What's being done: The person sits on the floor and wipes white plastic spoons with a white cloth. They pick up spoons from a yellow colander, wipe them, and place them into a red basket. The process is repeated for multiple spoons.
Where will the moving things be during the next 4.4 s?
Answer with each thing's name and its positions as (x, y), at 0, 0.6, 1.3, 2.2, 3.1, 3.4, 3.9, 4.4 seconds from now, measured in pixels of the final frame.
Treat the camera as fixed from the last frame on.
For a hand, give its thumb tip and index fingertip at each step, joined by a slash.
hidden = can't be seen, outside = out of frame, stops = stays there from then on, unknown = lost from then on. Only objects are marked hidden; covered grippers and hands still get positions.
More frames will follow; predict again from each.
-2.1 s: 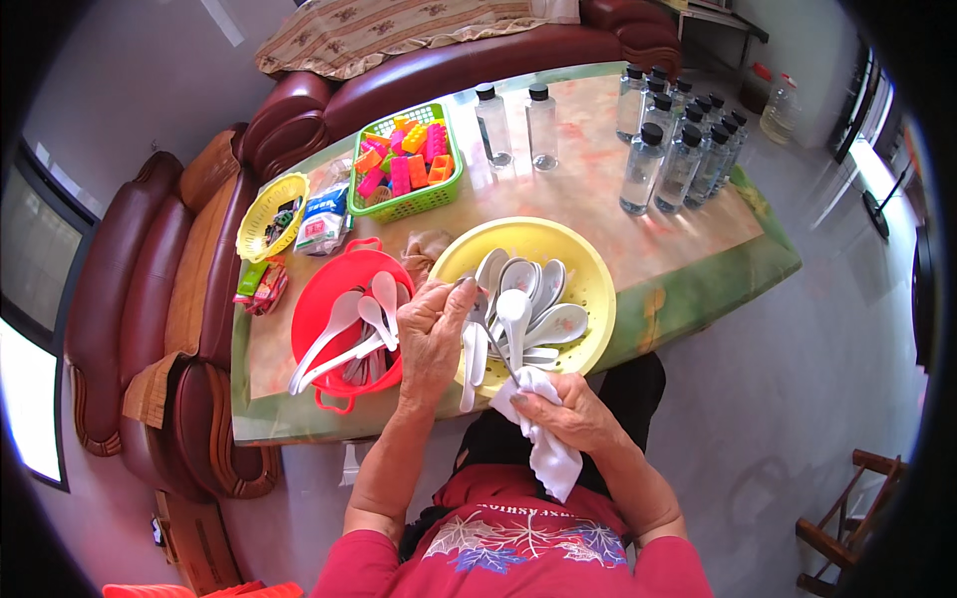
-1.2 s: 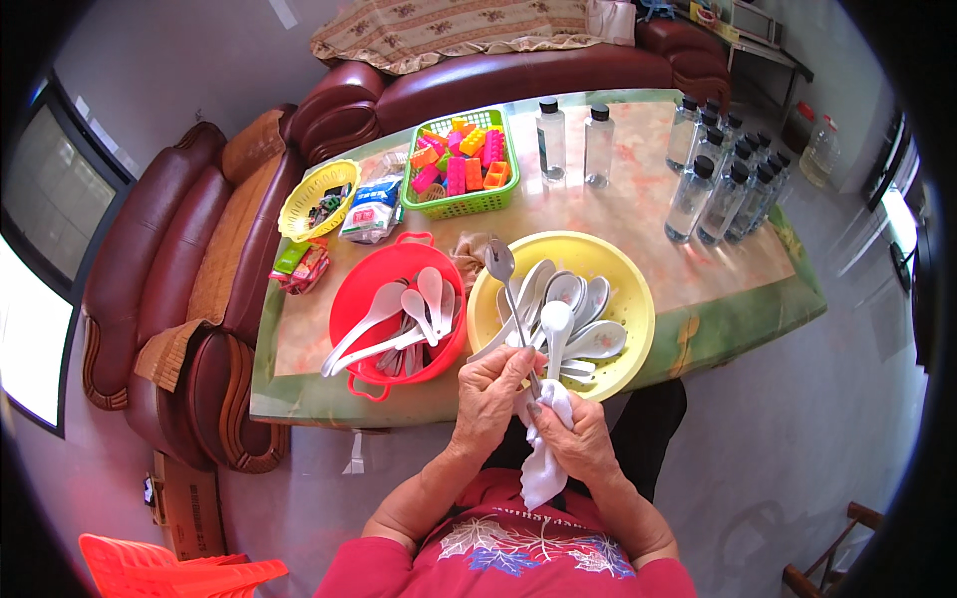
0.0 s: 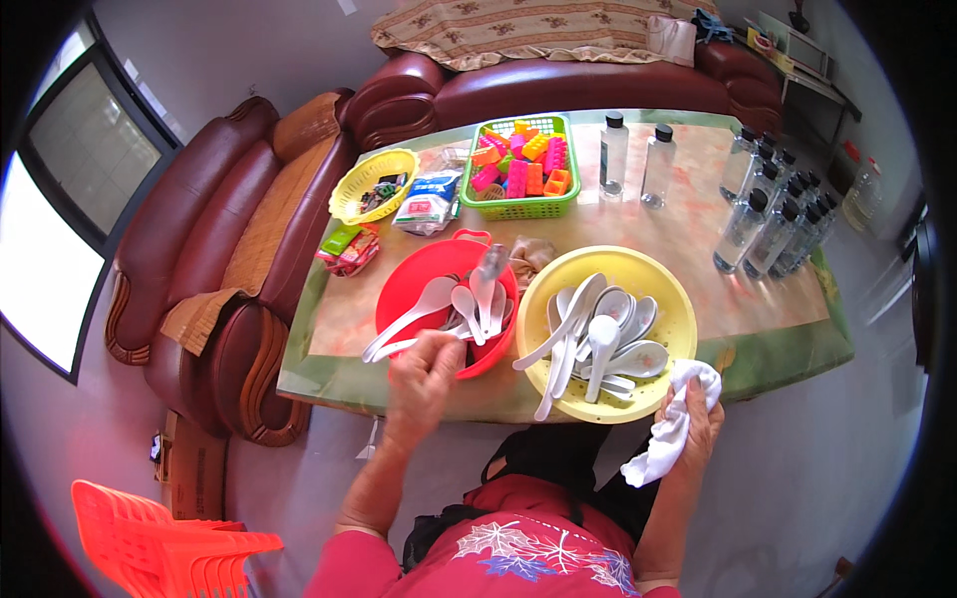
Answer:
white cloth: (674, 419) (667, 436) (669, 439) (659, 440) (604, 363) (595, 368) (583, 369) (607, 346)
metal spoon: (483, 281) (431, 296) (438, 298) hidden hidden hidden hidden hidden
small white spoon: (601, 342) (601, 342) (601, 342) (594, 310) (613, 333) (609, 329) (603, 330) (600, 349)
left hand: (458, 346)/(459, 348) (412, 321)/(405, 320) (597, 377)/(588, 351) (571, 335)/(570, 313) (584, 378)/(588, 351) (575, 356)/(587, 347) (563, 355)/(582, 350) (580, 365)/(595, 357)
right hand: (693, 378)/(684, 377) (688, 397)/(674, 395) (691, 402)/(677, 399) (674, 407)/(675, 396) (602, 367)/(611, 341) (595, 386)/(595, 360) (584, 394)/(581, 357) (610, 357)/(616, 324)

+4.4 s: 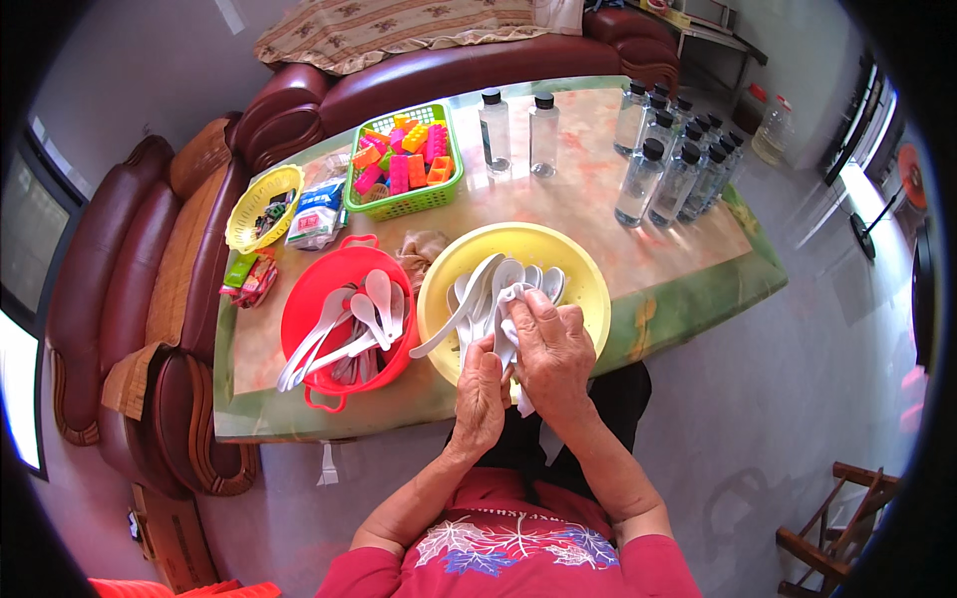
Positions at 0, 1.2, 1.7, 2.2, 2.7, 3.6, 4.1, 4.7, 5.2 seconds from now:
white cloth: (513, 326) (587, 374) (560, 336) (538, 342) (505, 386) (509, 361) (572, 392) (512, 343) (502, 358)
small white spoon: (504, 332) (568, 386) (548, 353) (527, 348) (505, 312) (515, 324) (469, 322) (512, 323) (506, 317)
left hand: (487, 351)/(505, 339) (541, 381)/(545, 386) (534, 377)/(544, 357) (510, 368)/(531, 361) (471, 335)/(486, 312) (477, 345)/(512, 328) (476, 341)/(500, 330) (467, 352)/(500, 330) (473, 352)/(506, 348)
right hand: (520, 336)/(518, 303) (635, 337)/(573, 326) (563, 304)/(564, 286) (539, 332)/(538, 304) (500, 383)/(496, 348) (501, 388)/(507, 338) (577, 382)/(584, 348) (510, 385)/(516, 323) (512, 368)/(502, 332)

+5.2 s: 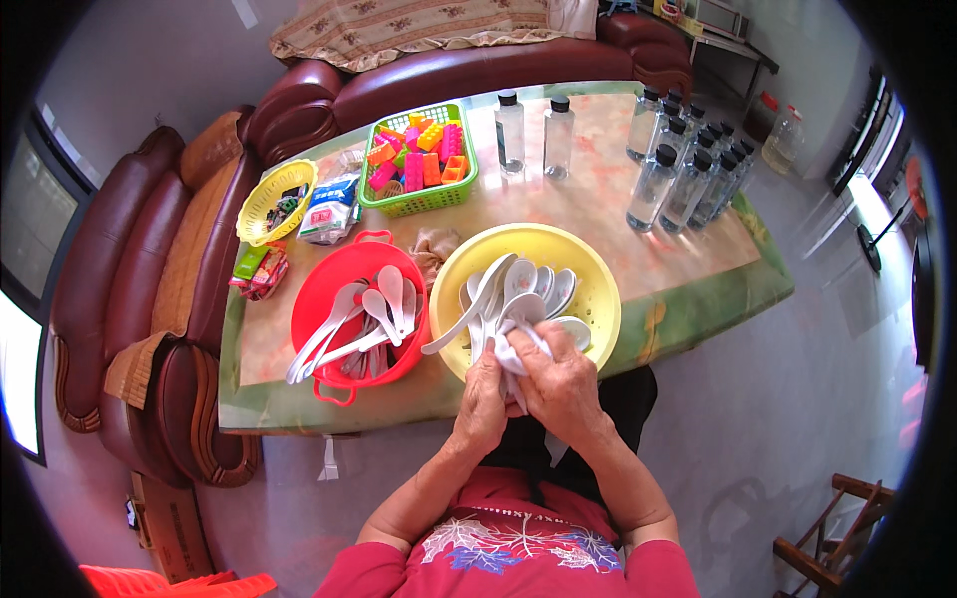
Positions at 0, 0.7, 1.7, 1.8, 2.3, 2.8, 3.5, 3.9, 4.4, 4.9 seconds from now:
white cloth: (514, 356) (515, 377) (530, 429) (530, 428) (535, 426) (536, 428) (555, 373) (534, 363) (531, 367) (560, 319)
small white spoon: (519, 315) (514, 319) (366, 300) (368, 302) (376, 311) stops
large white serving spoon: (481, 296) (481, 296) (481, 296) (481, 296) (495, 283) (468, 236) (547, 339) (536, 343) (542, 338) (548, 355)
left hand: (486, 349)/(517, 347) (486, 334)/(517, 329) (384, 309)/(360, 291) (418, 309)/(398, 292) (474, 319)/(462, 317) (441, 293)/(437, 291) (524, 400)/(537, 392) (521, 409)/(533, 400) (528, 406)/(538, 400) (536, 406)/(547, 412)
right hand: (524, 366)/(515, 330) (512, 400)/(507, 363) (542, 444)/(528, 412) (540, 443)/(527, 411) (544, 440)/(532, 409) (545, 440)/(533, 409) (555, 399)/(559, 363) (543, 370)/(539, 343) (534, 383)/(533, 360) (560, 340)/(566, 311)

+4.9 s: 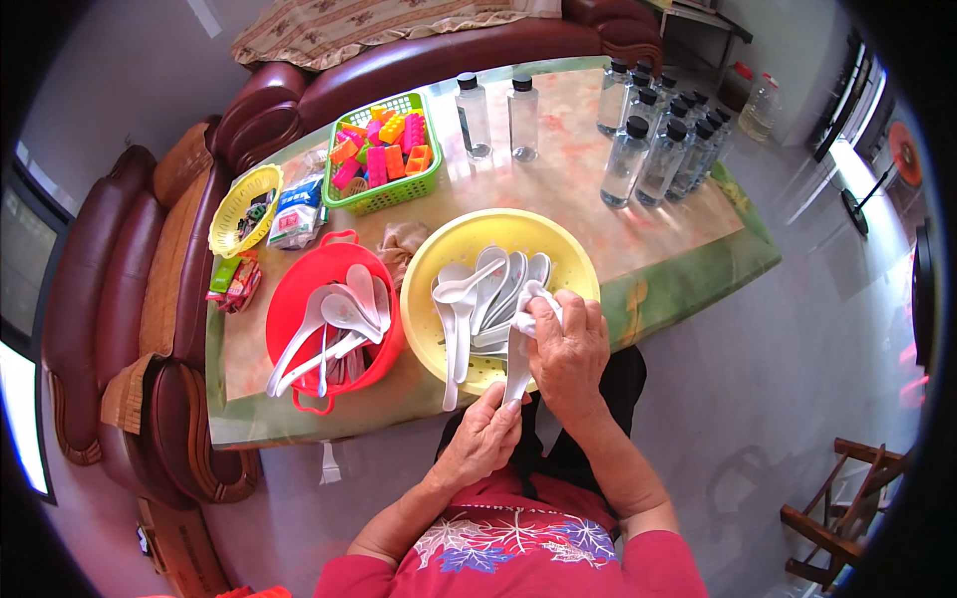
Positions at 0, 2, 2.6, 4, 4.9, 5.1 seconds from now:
white cloth: (534, 308) (524, 402) (553, 433) (549, 347) (520, 324) (495, 362)
large white serving spoon: (520, 350) (492, 316) (469, 301) (524, 359) (504, 369) (497, 339)
left hand: (517, 400)/(530, 404) (510, 345)/(537, 342) (471, 327)/(506, 328) (527, 398)/(515, 363) (480, 361)/(526, 374) (464, 359)/(510, 355)
right hand: (537, 329)/(539, 299) (535, 421)/(527, 397) (559, 444)/(550, 424) (549, 312)/(549, 297) (517, 358)/(518, 313) (502, 395)/(494, 364)

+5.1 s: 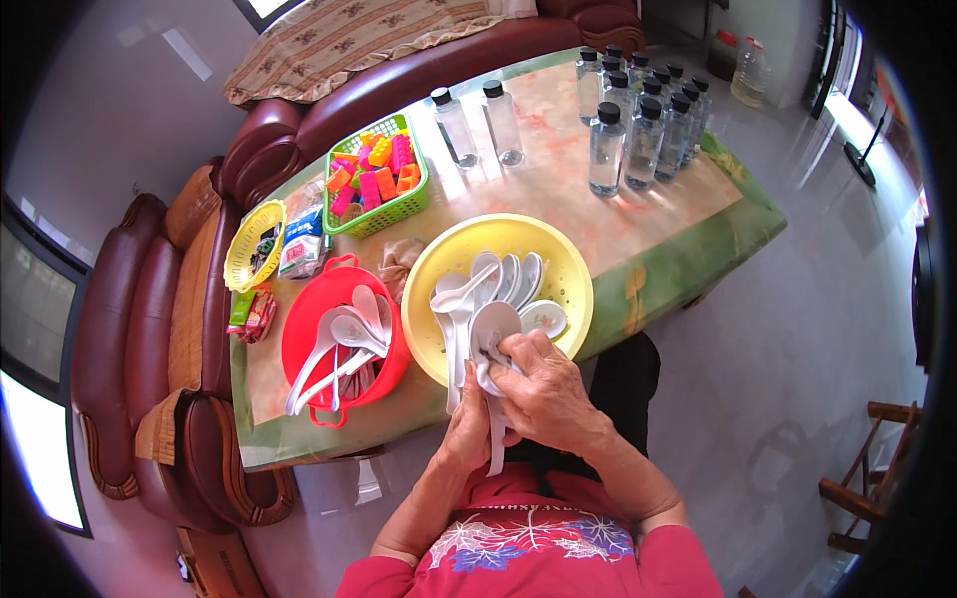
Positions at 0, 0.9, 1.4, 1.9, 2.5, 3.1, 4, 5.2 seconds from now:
white cloth: (490, 363) (512, 369) (499, 427) (494, 374) (483, 423) (504, 411) (505, 331) (526, 354)
large white serving spoon: (493, 341) (506, 340) (465, 326) (480, 326) (440, 330) (444, 324) (483, 347) (501, 380)
left hand: (462, 363)/(510, 356) (491, 356)/(511, 337) (441, 340)/(486, 335) (456, 346)/(504, 331) (416, 345)/(473, 327) (472, 350)/(495, 358) (494, 381)/(512, 417) (499, 406)/(506, 431)
right hand: (500, 395)/(489, 366) (516, 383)/(513, 361) (507, 451)/(492, 425) (501, 394)/(489, 364) (475, 410)/(480, 365) (499, 406)/(493, 382) (501, 359)/(505, 316) (516, 400)/(520, 352)

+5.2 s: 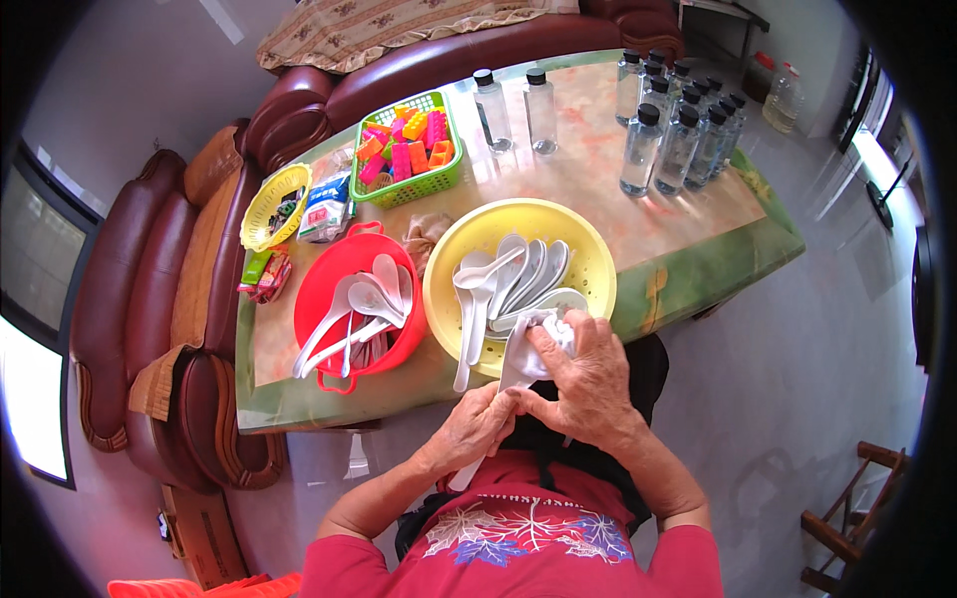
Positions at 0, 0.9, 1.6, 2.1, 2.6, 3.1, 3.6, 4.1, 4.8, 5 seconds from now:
white cloth: (547, 338) (608, 303) (590, 325) (622, 350) (611, 355) (613, 361) (610, 354) (555, 304) (594, 285) (621, 290)
large white serving spoon: (520, 360) (526, 363) (501, 351) (331, 281) (339, 291) stops
large white serving spoon: (480, 296) (480, 296) (480, 296) (480, 296) (480, 296) (481, 281) (479, 279) (552, 345) (567, 344) (565, 327)
left hand: (514, 388)/(517, 414) (516, 391)/(517, 418) (494, 387)/(505, 394) (333, 300)/(318, 297) (426, 311)/(402, 309) (467, 318)/(449, 314) (448, 333)/(466, 334) (526, 394)/(542, 391) (531, 400)/(550, 394) (532, 390)/(554, 389)
right hand: (532, 383)/(542, 334) (610, 313)/(620, 289) (590, 313)/(592, 295) (623, 343)/(630, 324) (611, 346)/(615, 330) (612, 355)/(618, 338) (608, 351)/(617, 333) (561, 308)/(564, 285) (591, 290)/(596, 277) (625, 284)/(630, 266)

